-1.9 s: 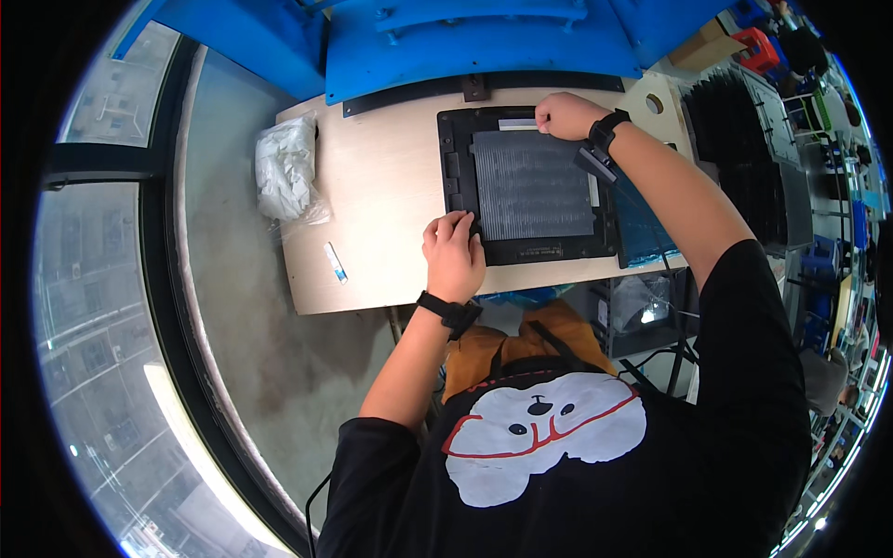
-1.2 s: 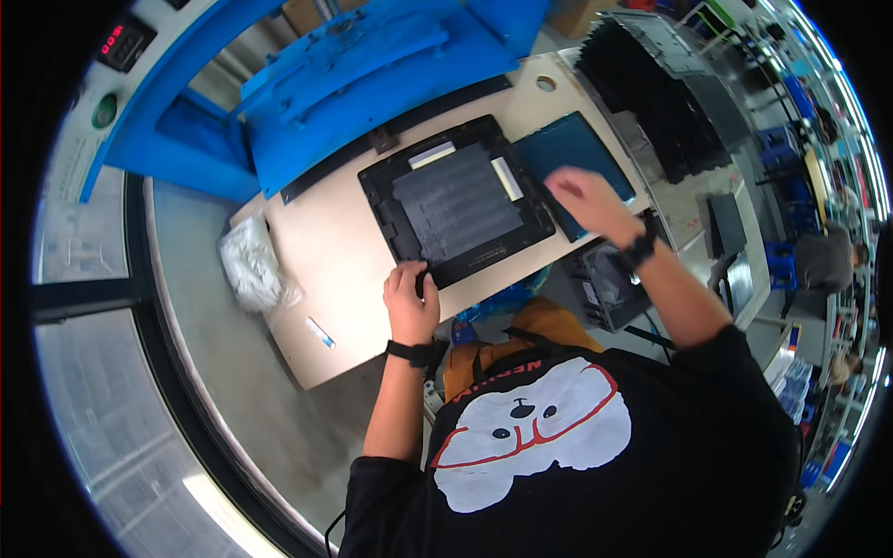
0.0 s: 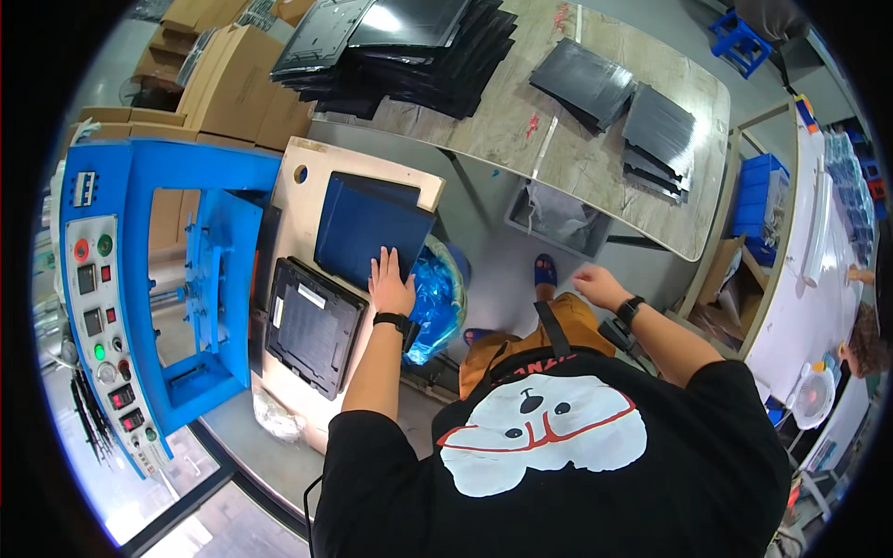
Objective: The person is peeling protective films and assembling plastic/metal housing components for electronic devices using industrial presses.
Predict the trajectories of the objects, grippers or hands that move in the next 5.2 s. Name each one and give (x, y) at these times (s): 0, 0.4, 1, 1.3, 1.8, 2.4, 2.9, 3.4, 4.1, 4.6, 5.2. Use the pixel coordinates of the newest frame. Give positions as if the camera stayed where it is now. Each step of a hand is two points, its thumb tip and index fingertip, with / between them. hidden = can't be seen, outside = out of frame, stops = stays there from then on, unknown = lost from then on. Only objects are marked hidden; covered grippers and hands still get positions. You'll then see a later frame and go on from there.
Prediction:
black ribbed cover panel: (374, 237) (378, 240) (327, 309) (326, 345) (480, 322) (504, 285) (487, 244) (422, 251) (291, 363) (255, 390) (238, 396)
blue protective film: (374, 237) (378, 240) (324, 310) (324, 346) (394, 380) (433, 326) (430, 321) (403, 341) hidden hidden hidden
left hand: (410, 276)/(392, 248) (391, 304)/(387, 276) (418, 361)/(399, 347) (397, 389)/(386, 386) (407, 391)/(410, 393) (463, 284)/(462, 287) (447, 270)/(453, 264) (414, 295)/(422, 285) (352, 414)/(339, 407) (296, 412)/(288, 412) (285, 404)/(285, 404)
right hand: (573, 281)/(573, 283) (446, 200)/(436, 231) (402, 321)/(383, 295) (396, 365)/(378, 337) (561, 343)/(544, 319) (552, 308)/(538, 283) (521, 240)/(503, 229) (454, 223)/(436, 220) (271, 327)/(280, 330) (214, 372)/(236, 362) (219, 314)/(205, 291)

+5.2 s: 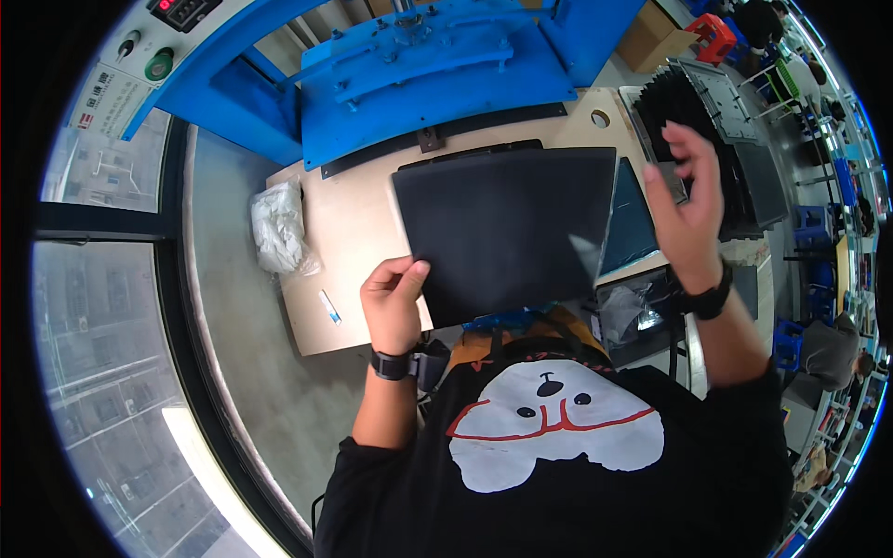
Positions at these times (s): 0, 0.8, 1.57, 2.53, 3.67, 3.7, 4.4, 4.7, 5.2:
black ribbed cover panel: (505, 230) (486, 216) stops
left hand: (424, 266)/(419, 264) (432, 230)/(413, 221) (430, 228)/(411, 219) (466, 281)/(487, 211) (474, 278)/(490, 220) (474, 279)/(490, 217) (480, 260)/(473, 192) (403, 316)/(399, 310) (423, 414)/(423, 416)
right hand: (638, 168)/(648, 134) (546, 197)/(552, 192) (538, 194)/(548, 193) (496, 250)/(480, 189) (490, 262)/(487, 193) (490, 262)/(487, 193) (494, 238)/(489, 177) (502, 275)/(487, 233) (511, 258)/(505, 246)

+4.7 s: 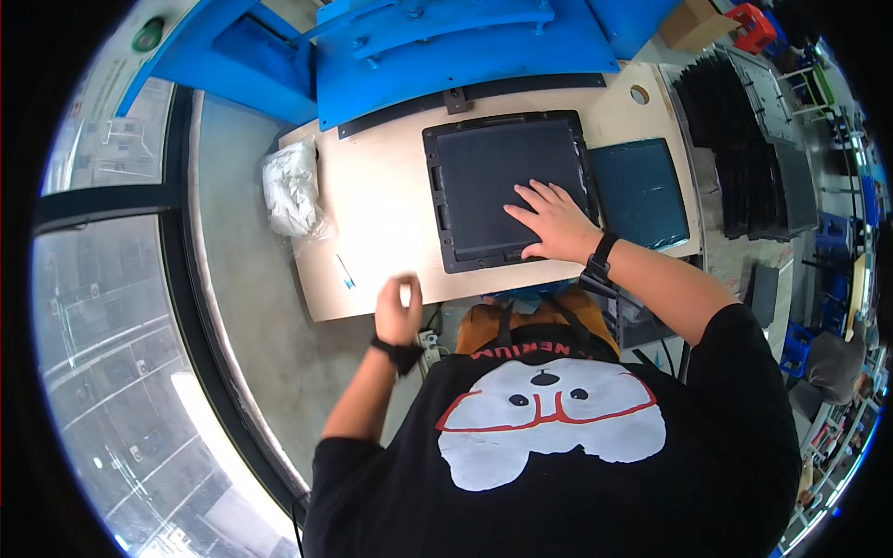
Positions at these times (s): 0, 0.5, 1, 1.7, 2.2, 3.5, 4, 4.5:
black ribbed cover panel: (505, 188) (508, 192) (395, 230) (370, 230) hidden hidden hidden hidden
gray inner plate with striped adhesive: hidden hidden (395, 230) (370, 230) hidden hidden hidden hidden
plate laminated with blue film: hidden hidden hidden hidden (562, 555) (629, 530) (736, 357) (719, 266)
left hand: (419, 287)/(416, 281) (433, 381)/(433, 383) (428, 363)/(430, 365) (402, 312)/(401, 305) (507, 270)/(515, 263) (633, 445)/(625, 438) (706, 319)/(702, 321) (702, 232)/(681, 237)
right hand: (526, 251)/(513, 206) (539, 237)/(534, 224) (450, 228)/(448, 223) (391, 273)/(397, 278) (611, 475)/(607, 470) (585, 532)/(596, 529) (672, 438)/(688, 434) (577, 438)/(576, 435)

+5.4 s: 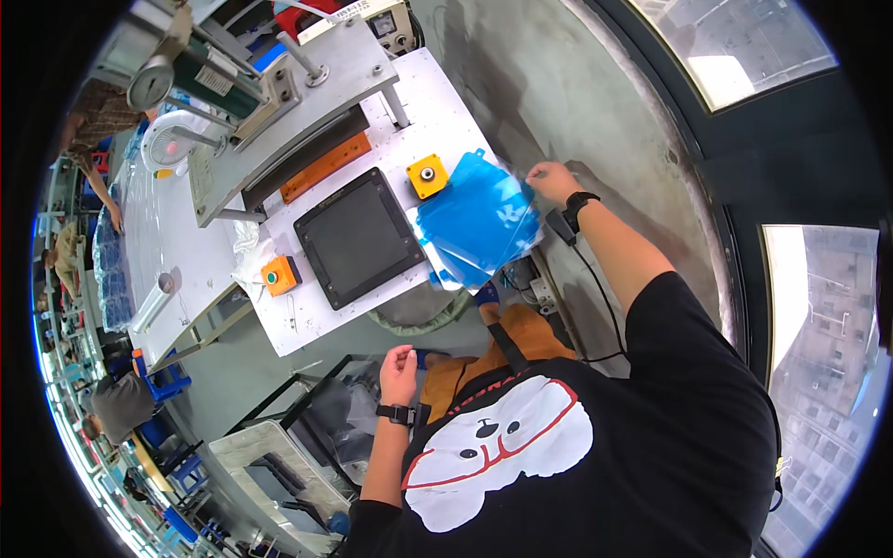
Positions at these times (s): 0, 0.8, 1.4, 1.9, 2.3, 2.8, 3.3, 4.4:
blue adhesive sheet: (481, 206) (381, 302) (248, 376) (276, 394) (307, 399) (286, 380) (293, 340) (355, 237)
clear backing liner: (481, 206) (398, 265) (278, 314) (363, 352) (425, 375) (426, 307) hidden hidden
left hand: (412, 352)/(410, 348) (415, 315)/(383, 288) (314, 407)/(299, 387) (252, 380)/(254, 381) (267, 389)/(269, 391) (269, 406)/(271, 405) (261, 380)/(267, 377) (341, 291)/(335, 295)
right hand: (529, 182)/(533, 177) (413, 291)/(406, 282) (312, 387)/(312, 381) (396, 363)/(400, 363) (454, 352)/(456, 351) (434, 290)/(444, 290) (393, 267)/(350, 283) (394, 179)/(399, 176)

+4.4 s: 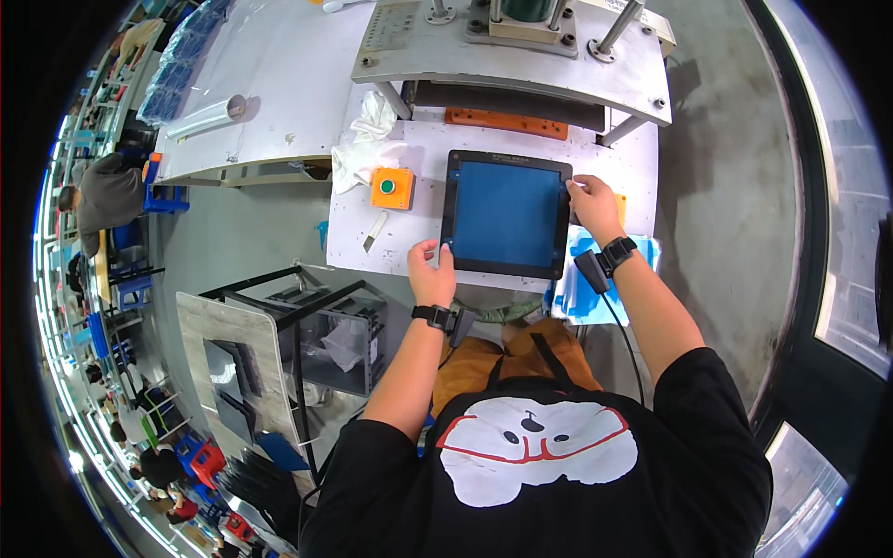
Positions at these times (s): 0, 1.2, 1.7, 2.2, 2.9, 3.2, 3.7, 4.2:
dark gray notched plate: (223, 367) (223, 367) (223, 367) (224, 364) (153, 357) (226, 279) (497, 271) (504, 214)
left hand: (446, 247)/(435, 246) (404, 335)/(402, 334) (369, 345)/(368, 343) (246, 376)/(229, 366) (163, 380)/(159, 377) (211, 326)/(205, 318) (451, 302)/(443, 268) (457, 237)/(451, 231)
right hand: (569, 185)/(570, 183) (568, 256)/(568, 254) (581, 249)/(584, 246) (500, 267)/(503, 264) (406, 297)/(409, 291) (381, 293)/(378, 264) (551, 294)/(551, 282) (549, 246)/(550, 238)

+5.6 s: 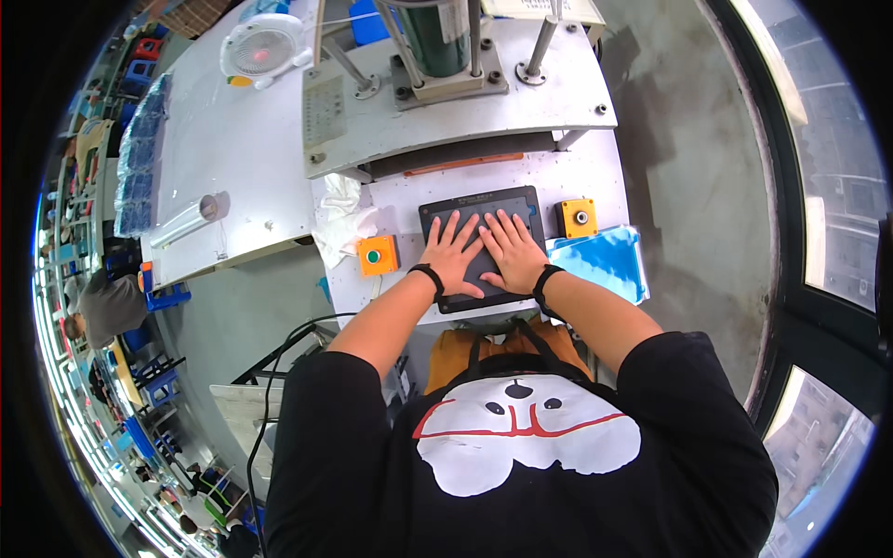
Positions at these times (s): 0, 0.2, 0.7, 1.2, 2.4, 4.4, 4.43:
blue adhesive sheet: hidden hidden hidden hidden (494, 225) (459, 104) (459, 104)
dark gray notched plate: (483, 248) (480, 253) (481, 255) (458, 267) (488, 233) (447, 114) (447, 113)
left hand: (479, 296)/(483, 235) (479, 292)/(479, 236) (415, 381)/(414, 382) (403, 343)/(388, 328) (427, 282)/(441, 269) (471, 418)/(475, 420) (471, 417)/(474, 420)
right hand: (485, 277)/(484, 230) (487, 277)/(485, 230) (473, 288)/(469, 268) (454, 282)/(453, 279) (509, 258)/(482, 236) (454, 120)/(450, 92) (454, 119)/(449, 91)

